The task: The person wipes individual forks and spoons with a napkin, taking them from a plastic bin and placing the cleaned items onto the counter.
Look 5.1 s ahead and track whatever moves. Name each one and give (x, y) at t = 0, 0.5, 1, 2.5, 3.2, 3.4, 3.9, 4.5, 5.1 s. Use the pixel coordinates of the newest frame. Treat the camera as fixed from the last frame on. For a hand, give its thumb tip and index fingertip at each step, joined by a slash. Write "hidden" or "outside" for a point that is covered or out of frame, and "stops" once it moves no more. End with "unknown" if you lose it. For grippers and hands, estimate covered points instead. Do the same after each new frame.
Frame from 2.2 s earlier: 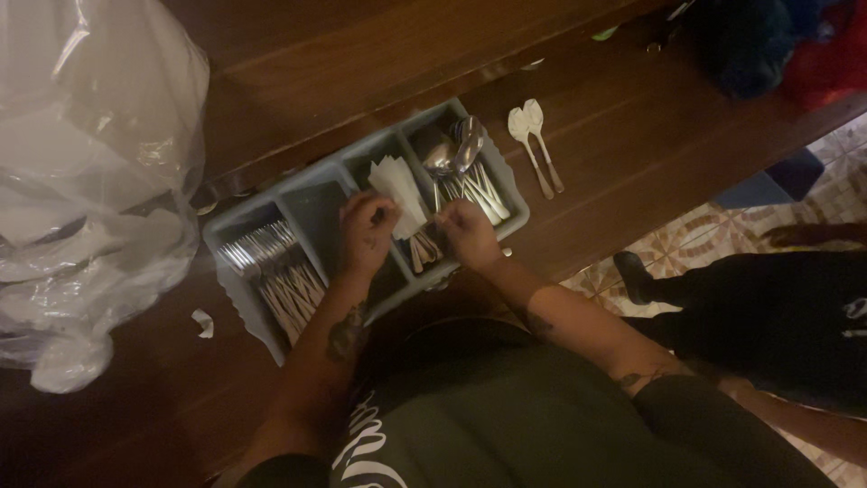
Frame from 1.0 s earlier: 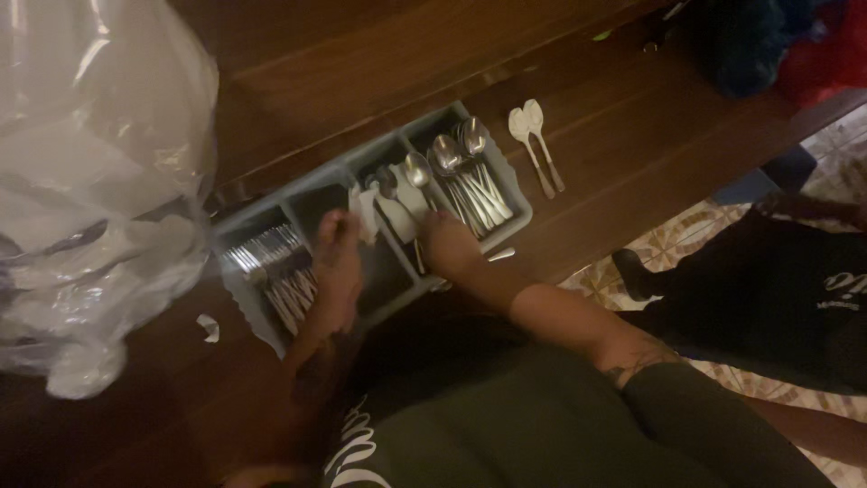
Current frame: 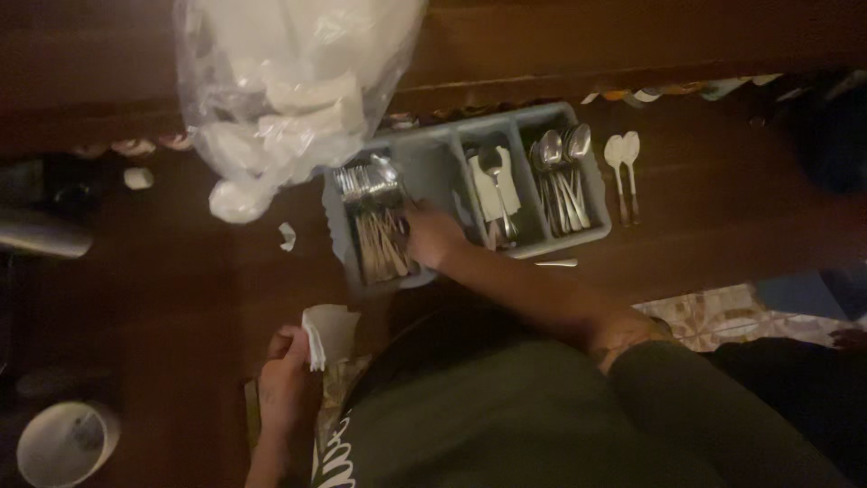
white paper napkin: (329, 333) (316, 358) (339, 338) (473, 232) (466, 241) (452, 227) (458, 244) stops
metal spoon: (390, 186) (399, 173) (451, 155) (500, 174) (481, 176) (496, 175) (475, 183) (480, 179) (478, 187)
metal fork: hidden (390, 198) (449, 161) (499, 178) (480, 179) (495, 179) (475, 187) stops
left hand: (312, 342)/(312, 333) (293, 364)/(301, 363) (324, 356)/(318, 334) (464, 244)/(458, 214) (449, 231)/(465, 233) (392, 232)/(408, 213) (426, 217)/(446, 219) (433, 223)/(456, 218) (432, 231)/(455, 228)
right hand: (397, 237)/(398, 214) (392, 223)/(401, 219) (453, 205)/(458, 188) (475, 221)/(475, 205) (471, 228)/(468, 211) (478, 217)/(475, 206) (469, 233)/(467, 219) (470, 235)/(471, 217) (466, 240)/(470, 225)

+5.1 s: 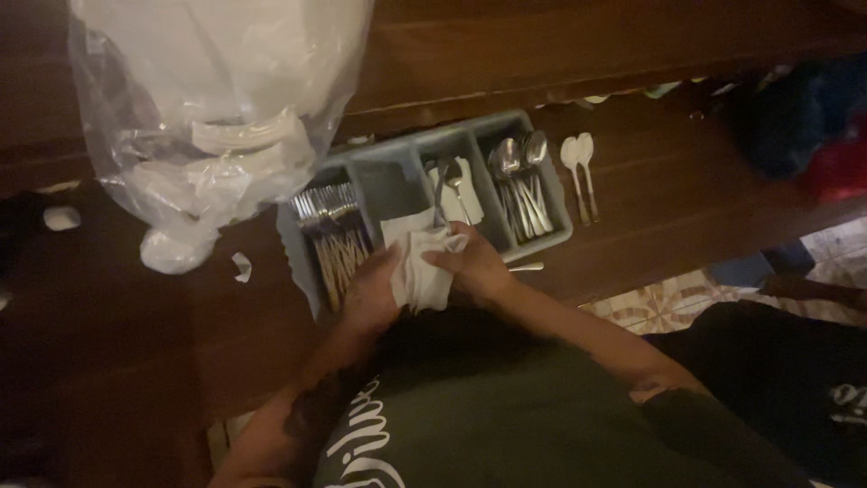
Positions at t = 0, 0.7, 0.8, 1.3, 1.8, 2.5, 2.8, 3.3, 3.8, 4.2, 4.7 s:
white paper napkin: (421, 259) (425, 263) (428, 265) (423, 262) (417, 258) (416, 264) (415, 265) (397, 251) (401, 233) (407, 245) (417, 241)
metal spoon: (440, 201) (444, 199) (449, 200) (441, 201) (438, 203) (433, 208) (435, 204) (473, 190) (427, 263) (443, 268) (439, 261)
metal fork: (440, 203) (444, 203) (449, 204) (441, 205) (438, 207) (433, 212) (435, 208) (471, 191) (429, 265) (443, 269) (439, 262)
left hand: (393, 248)/(418, 243) (406, 254)/(418, 237) (414, 269)/(413, 239) (401, 253)/(419, 238) (401, 252)/(412, 225) (390, 247)/(397, 216) (396, 250)/(401, 217) (362, 276)/(365, 246) (401, 260)/(401, 235) (358, 222)/(395, 219) (399, 225)/(406, 213)
right hand: (430, 256)/(434, 239) (434, 252)/(435, 238) (439, 254)/(439, 236) (434, 250)/(434, 238) (431, 248)/(433, 236) (425, 261)/(424, 250) (427, 258)/(431, 246) (465, 231)/(475, 226) (460, 291)/(434, 279) (457, 280)/(452, 295) (450, 277)/(434, 277)

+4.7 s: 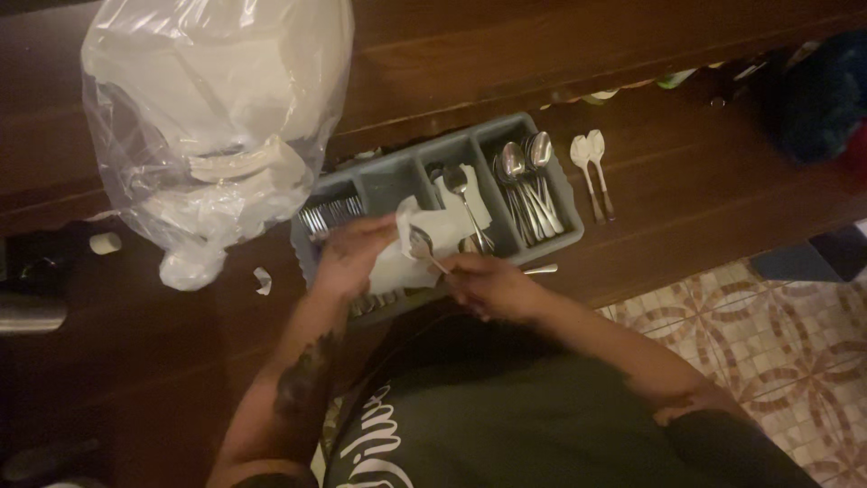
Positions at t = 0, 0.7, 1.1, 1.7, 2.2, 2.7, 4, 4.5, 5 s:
white paper napkin: (417, 245) (434, 255) (429, 260) (417, 278) (419, 273) (423, 260) (429, 267) (412, 253) (409, 235)
metal spoon: (438, 263) (445, 279) (441, 281) (442, 287) (447, 284) (453, 275) (446, 289) (432, 267) (444, 250)
metal fork: (438, 264) (445, 279) (441, 281) (442, 287) (447, 284) (453, 275) (448, 293) (432, 267) (448, 252)
left hand: (398, 231)/(405, 219) (439, 244)/(423, 151) (436, 239)/(413, 152) (428, 237)/(409, 155) (432, 243)/(422, 165) (409, 262)/(425, 240) (428, 247)/(435, 257) (414, 248)/(419, 249) (407, 220)/(415, 212)
right hand: (450, 278)/(434, 279) (474, 218)/(468, 198) (473, 224)/(472, 199) (469, 263)/(434, 233) (439, 233)/(444, 217) (446, 229)/(455, 222) (438, 273)/(449, 267) (436, 294)/(432, 255) (460, 277)/(459, 279)

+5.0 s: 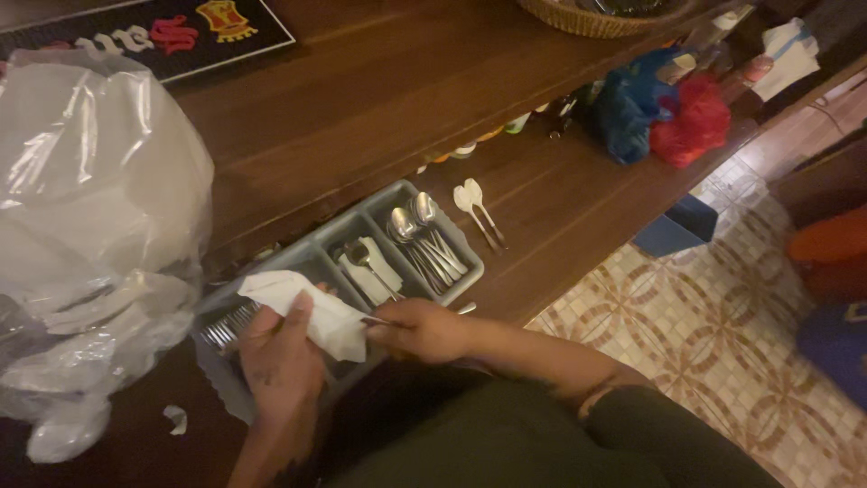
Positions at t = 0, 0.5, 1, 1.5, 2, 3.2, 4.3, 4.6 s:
white paper napkin: (309, 310) (303, 316) (291, 318) (301, 315) (313, 315) (295, 314) (278, 331) (273, 306)
metal spoon: (349, 314) (353, 321) (338, 319) (342, 321) (349, 321) (327, 320) (316, 341) (317, 318)
metal fork: (354, 316) (357, 322) (343, 321) (345, 322) (349, 321) (327, 320) (320, 344) (321, 320)
left hand: (304, 297)/(311, 285) (298, 301)/(305, 287) (285, 301)/(296, 290) (294, 302)/(305, 293) (307, 303)/(318, 292) (313, 314)/(310, 305) (285, 323)/(295, 315) (281, 303)/(287, 293)
right hand: (370, 337)/(372, 338) (527, 225)/(535, 217) (364, 344)/(376, 350) (360, 337)/(370, 357) (368, 331)/(366, 348) (348, 330)/(361, 348) (402, 317)/(375, 312) (396, 322)/(368, 329)

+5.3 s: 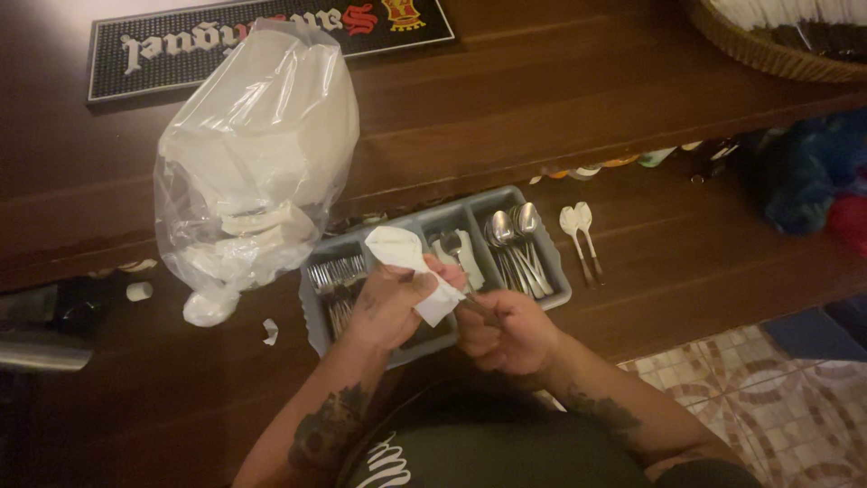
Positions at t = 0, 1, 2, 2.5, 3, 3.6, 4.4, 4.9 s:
white paper napkin: (413, 268) (324, 290) (376, 256) (388, 258) (424, 261) (416, 248) (424, 255) (390, 280)
metal spoon: (444, 286) (349, 306) (401, 276) (416, 280) (455, 289) (446, 279) (452, 291) (428, 309)
metal fork: (447, 289) (351, 308) (404, 278) (418, 281) (455, 289) (446, 279) (452, 291) (428, 309)
left hand: (434, 277)/(433, 269) (370, 276)/(379, 284) (392, 261)/(400, 267) (403, 261)/(409, 261) (444, 275)/(447, 275) (440, 273)/(446, 274) (450, 280)/(465, 289) (453, 307)/(462, 261)
right hand: (476, 296)/(486, 319) outside (676, 319)/(679, 252) (637, 389)/(632, 388) (502, 307)/(495, 330) (476, 303)/(471, 318) (483, 309)/(486, 337) (453, 319)/(477, 350)

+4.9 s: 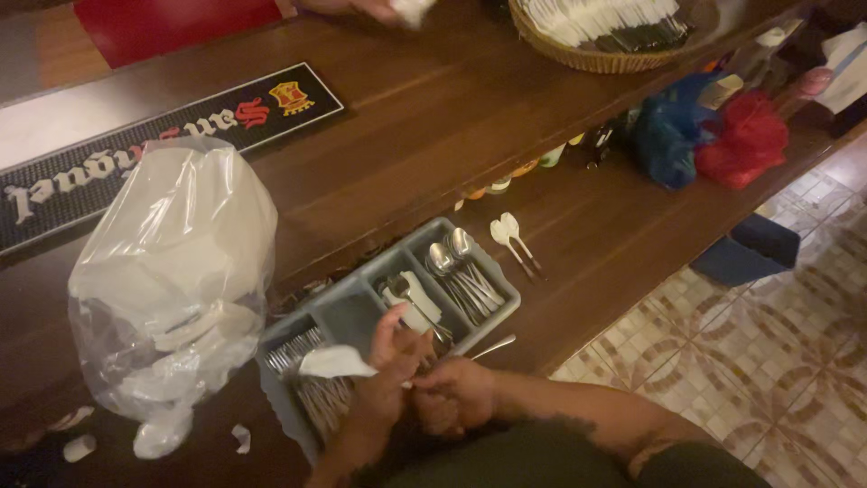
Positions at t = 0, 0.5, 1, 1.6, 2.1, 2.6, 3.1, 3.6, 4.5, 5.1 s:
white paper napkin: (339, 362) (338, 354) (331, 361) (355, 369) (446, 302) (515, 240) (521, 237) stops
metal spoon: (386, 377) (382, 371) (373, 370) (397, 380) (470, 316) (525, 255) (535, 255) stops
metal fork: (386, 377) (382, 371) (373, 370) (397, 380) (470, 316) (525, 255) (535, 255) stops
left hand: (412, 365)/(408, 317) (404, 354)/(421, 344) (399, 354)/(414, 352) (426, 365)/(446, 359) (446, 336)/(425, 310) (359, 232)/(339, 206) (344, 236)/(336, 218) (351, 224)/(340, 229) (356, 226)/(346, 248) (344, 233)/(334, 250)
right hand: (415, 377)/(447, 400) (411, 389)/(417, 405) (413, 383)/(413, 383) (428, 398)/(426, 405) (488, 335)/(490, 325) (532, 275)/(541, 275) (557, 285)/(567, 268) (556, 286)/(569, 268) (562, 285)/(574, 265) (548, 300)/(556, 284)

